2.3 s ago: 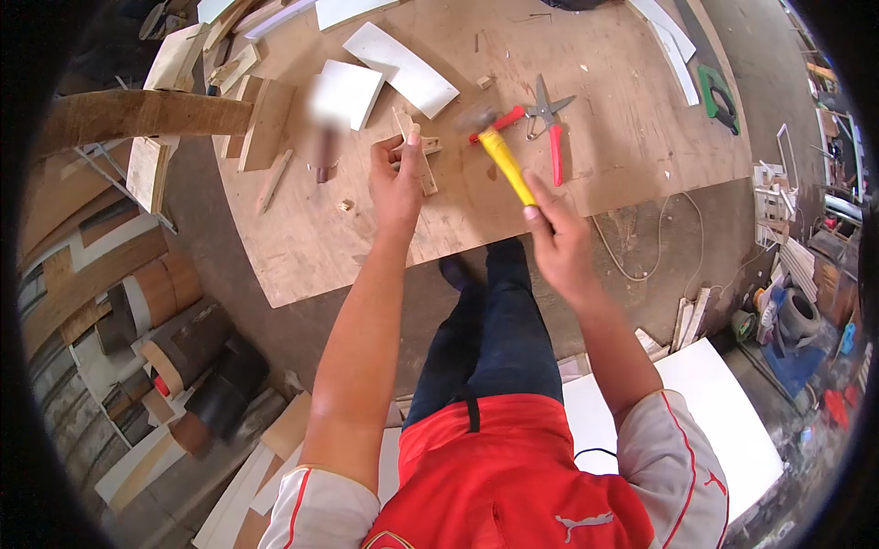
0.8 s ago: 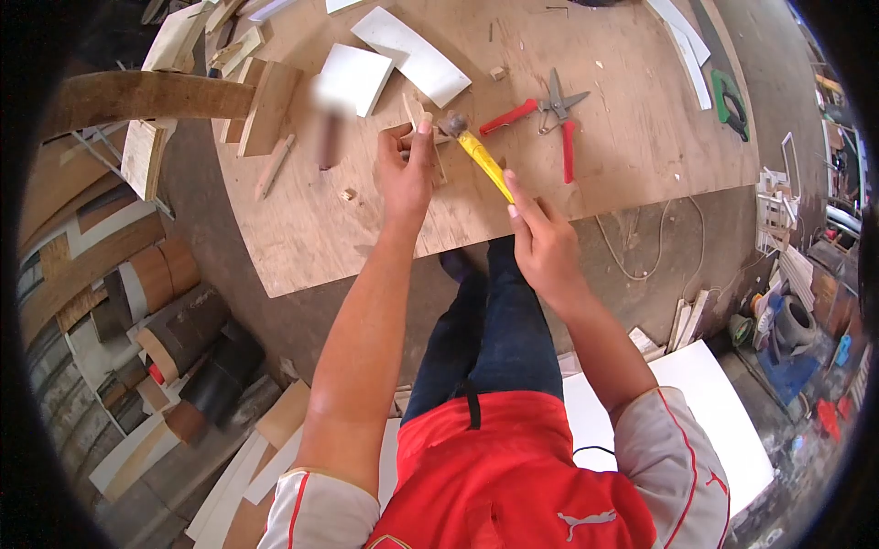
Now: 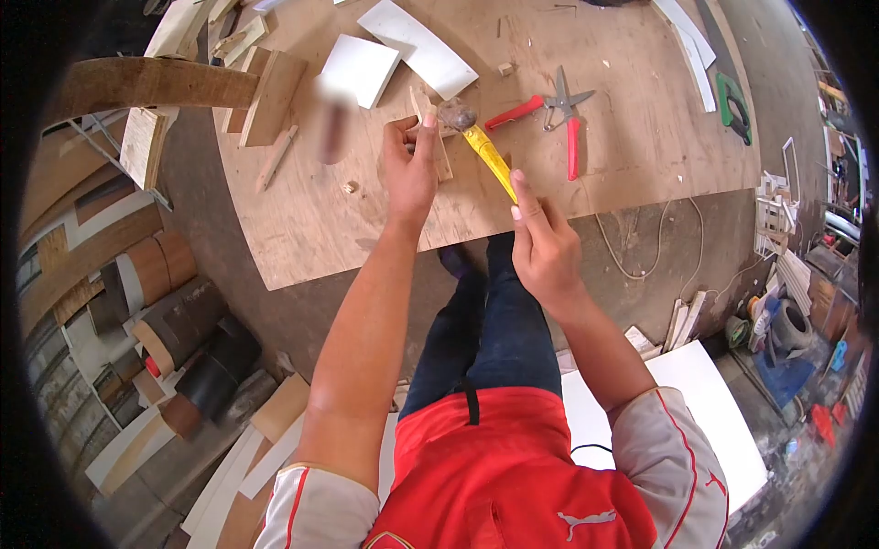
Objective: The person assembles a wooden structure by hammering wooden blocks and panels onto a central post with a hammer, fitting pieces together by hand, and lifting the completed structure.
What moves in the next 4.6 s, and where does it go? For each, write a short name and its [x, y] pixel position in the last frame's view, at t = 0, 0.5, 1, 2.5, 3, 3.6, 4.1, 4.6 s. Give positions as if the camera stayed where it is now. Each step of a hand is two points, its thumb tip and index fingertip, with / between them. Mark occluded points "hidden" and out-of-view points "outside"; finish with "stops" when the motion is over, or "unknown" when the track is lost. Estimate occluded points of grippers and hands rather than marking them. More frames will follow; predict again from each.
yellow-handled hammer: [503, 174] [500, 173] [500, 169] [574, 143] [620, 125] stops
square wooden panel with small support block: [433, 135] [432, 134] [433, 134] [422, 135] [396, 151] [420, 143] [441, 124] [439, 122]
left hand: [431, 118]/[417, 126] [430, 116]/[420, 127] [431, 111]/[421, 123] [411, 122]/[411, 131] [356, 156]/[375, 144] [402, 134]/[403, 152] [443, 120]/[430, 116] [443, 121]/[432, 122]
right hand: [516, 213]/[516, 172] [515, 214]/[513, 171] [518, 207]/[510, 164] [578, 176]/[585, 138] [620, 146]/[628, 118] [488, 156]/[494, 138] [462, 146]/[462, 135] [460, 143]/[461, 131]

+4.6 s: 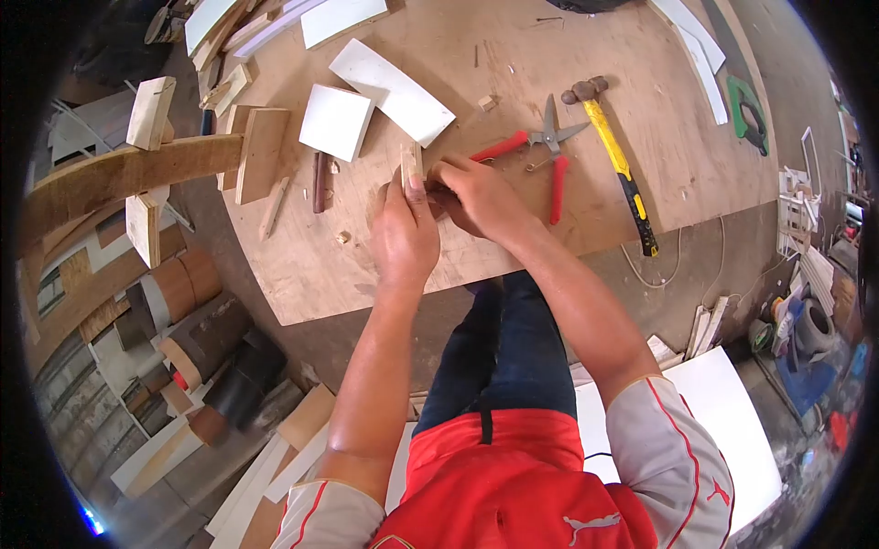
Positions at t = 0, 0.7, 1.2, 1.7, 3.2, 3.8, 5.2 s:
yellow-handled hammer: [618, 161] [618, 161] [618, 161] [624, 160] [489, 231] [623, 201] [469, 246]
square wooden panel with small support block: [413, 178] [411, 179] [415, 181] [414, 182] [414, 179] [400, 201] [389, 197]
left hand: [414, 180]/[409, 175] [409, 178]/[410, 181] [416, 180]/[407, 175] [408, 179]/[408, 170] [412, 175]/[415, 173] [366, 188]/[391, 177] [386, 185]/[405, 192]
right hand: [439, 196]/[438, 184] [439, 194]/[443, 180] [446, 191]/[447, 177] [614, 167]/[633, 161] [510, 266]/[498, 230] [621, 222]/[631, 187] [497, 280]/[474, 248]

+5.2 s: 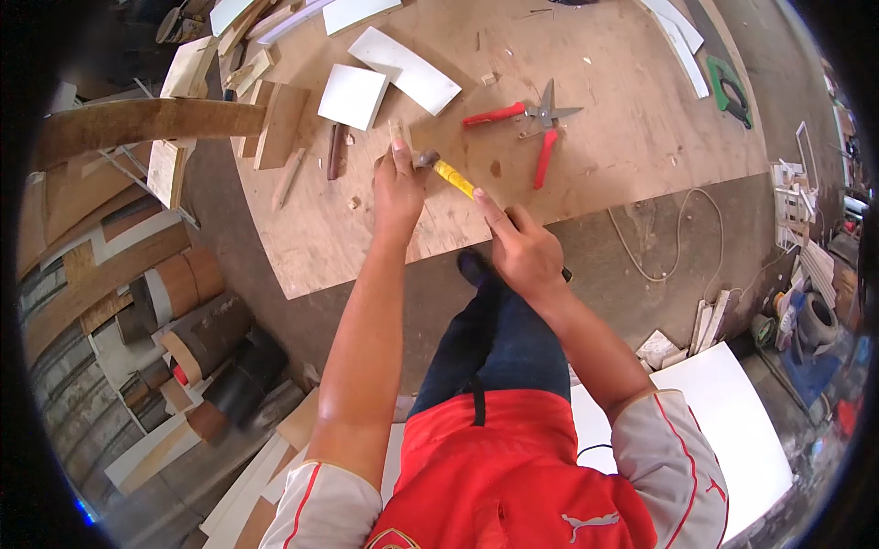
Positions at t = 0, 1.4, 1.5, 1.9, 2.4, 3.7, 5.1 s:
yellow-handled hammer: [474, 194] [609, 125] stops
square wooden panel with small support block: [401, 154] [367, 189] [338, 202] [181, 338] [114, 217] [135, 112] [123, 134]
left hand: [400, 139]/[415, 153] [328, 180]/[359, 168] [285, 203]/[327, 178] [164, 370]/[180, 295] [124, 282]/[78, 230] [139, 144]/[124, 113] [81, 179]/[111, 110]
right hand: [500, 229]/[479, 192] [560, 137]/[570, 110] [437, 215]/[448, 168] [208, 335]/[188, 325] [138, 223]/[136, 189] [132, 127]/[135, 104] [133, 152]/[125, 129]

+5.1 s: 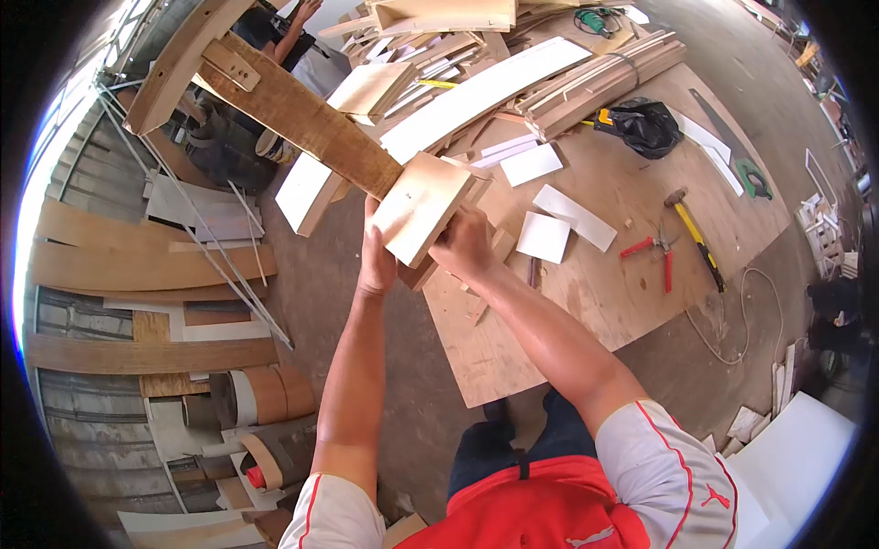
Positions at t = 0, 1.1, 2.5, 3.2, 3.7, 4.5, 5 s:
square wooden panel with small support block: [420, 209] [408, 205] [372, 192] [427, 298] [498, 421] [477, 435] [478, 424]
wooden post with attached shelves and base: [368, 165] [368, 165] [333, 158] [388, 274] [460, 411] [459, 432] [456, 418]
left hand: [375, 222]/[383, 180] [413, 203]/[386, 181] [377, 191]/[367, 173] [446, 301]/[440, 290] [513, 418]/[501, 403] [484, 430]/[484, 419] [486, 421]/[489, 411]
right hand: [419, 230]/[423, 205] [410, 217]/[414, 194] [379, 208]/[384, 189] [436, 322]/[438, 302] [512, 444]/[511, 428] [498, 439]/[493, 430] [494, 432]/[492, 423]

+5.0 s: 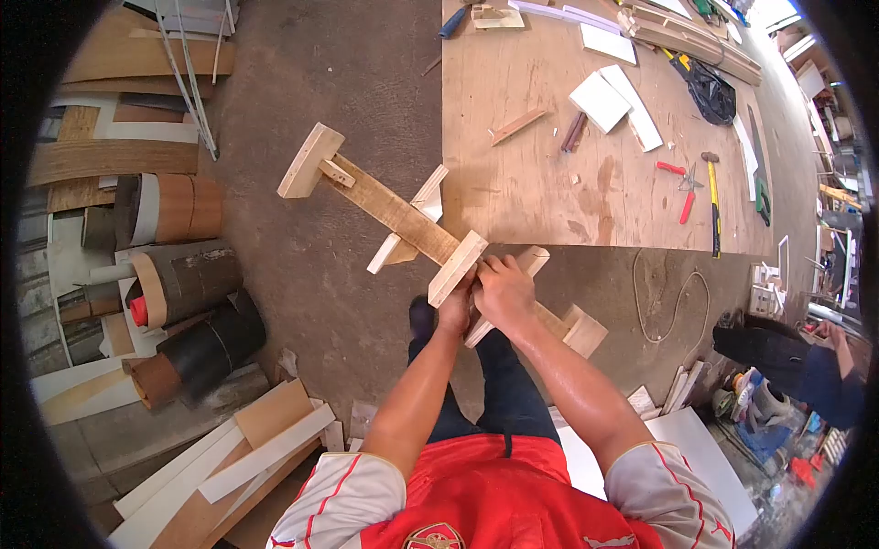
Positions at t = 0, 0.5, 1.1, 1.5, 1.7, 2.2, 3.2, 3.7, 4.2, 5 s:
square wooden panel with small support block: [457, 269] [455, 267] [442, 267] [441, 266] [442, 266] [450, 266] [460, 277] [453, 268] [451, 264] [433, 255]
wooden post with attached shelves and base: [442, 248] [442, 247] [473, 263] [474, 263] [475, 263] [451, 248] [442, 240] [453, 244] [449, 246] [436, 235]
left hand: [470, 267]/[470, 259] [470, 263]/[469, 256] [463, 264]/[451, 255] [464, 265]/[448, 255] [465, 266]/[451, 254] [466, 265]/[465, 255] [435, 251]/[461, 260] [442, 247]/[468, 258] [446, 242]/[469, 258] [432, 232]/[458, 254]
right hand: [481, 284]/[481, 272] [478, 283]/[478, 267] [697, 222]/[718, 217] [620, 238]/[635, 222] [590, 265]/[602, 252] [474, 282]/[479, 267] [471, 289]/[478, 269] [474, 280]/[477, 270] [469, 280]/[475, 271] [449, 275]/[461, 256]

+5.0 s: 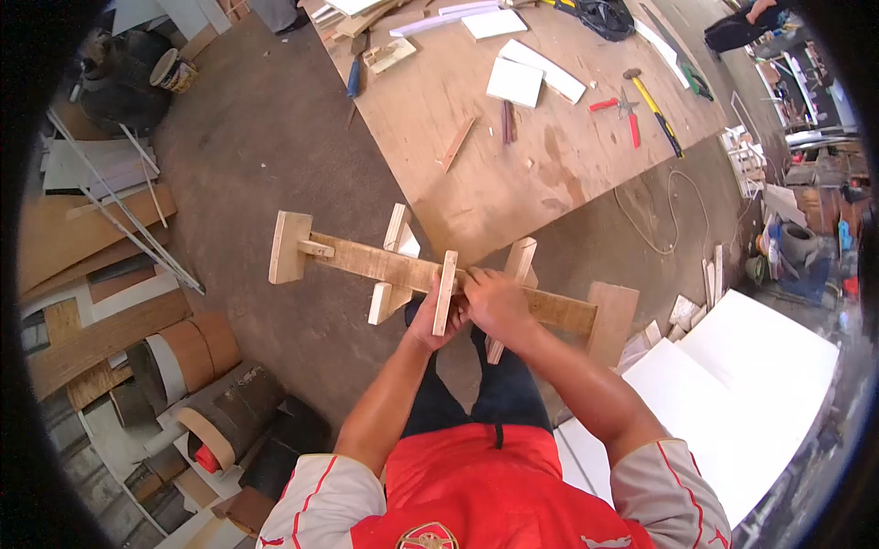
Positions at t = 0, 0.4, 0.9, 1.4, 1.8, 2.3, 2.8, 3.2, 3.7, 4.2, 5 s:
square wooden panel with small support block: [445, 292] [445, 294] [448, 292] [448, 294] [448, 294] [448, 295] [443, 302] [438, 318] [542, 282] [685, 185] [701, 107]
wooden post with attached shelves and base: [439, 277] [434, 281] [441, 278] [442, 278] [442, 278] [442, 278] [437, 287] [431, 298] [560, 276] [692, 203] [712, 138]
left hand: [433, 273]/[464, 280] [432, 278]/[460, 286] [434, 271]/[465, 279] [430, 269]/[462, 286] [431, 272]/[461, 287] [431, 267]/[462, 282] [428, 279]/[459, 294] [422, 289]/[456, 308] [524, 254]/[567, 270] [638, 207]/[677, 195] [717, 138]/[703, 131]
right hand: [467, 302]/[468, 282] [459, 305]/[461, 286] [467, 295]/[466, 277] [469, 296]/[468, 281] [471, 296]/[471, 282] [469, 297]/[472, 280] [462, 307]/[466, 290] [464, 323]/[465, 307] [584, 300]/[585, 282] [702, 220]/[705, 213] [721, 136]/[720, 136]

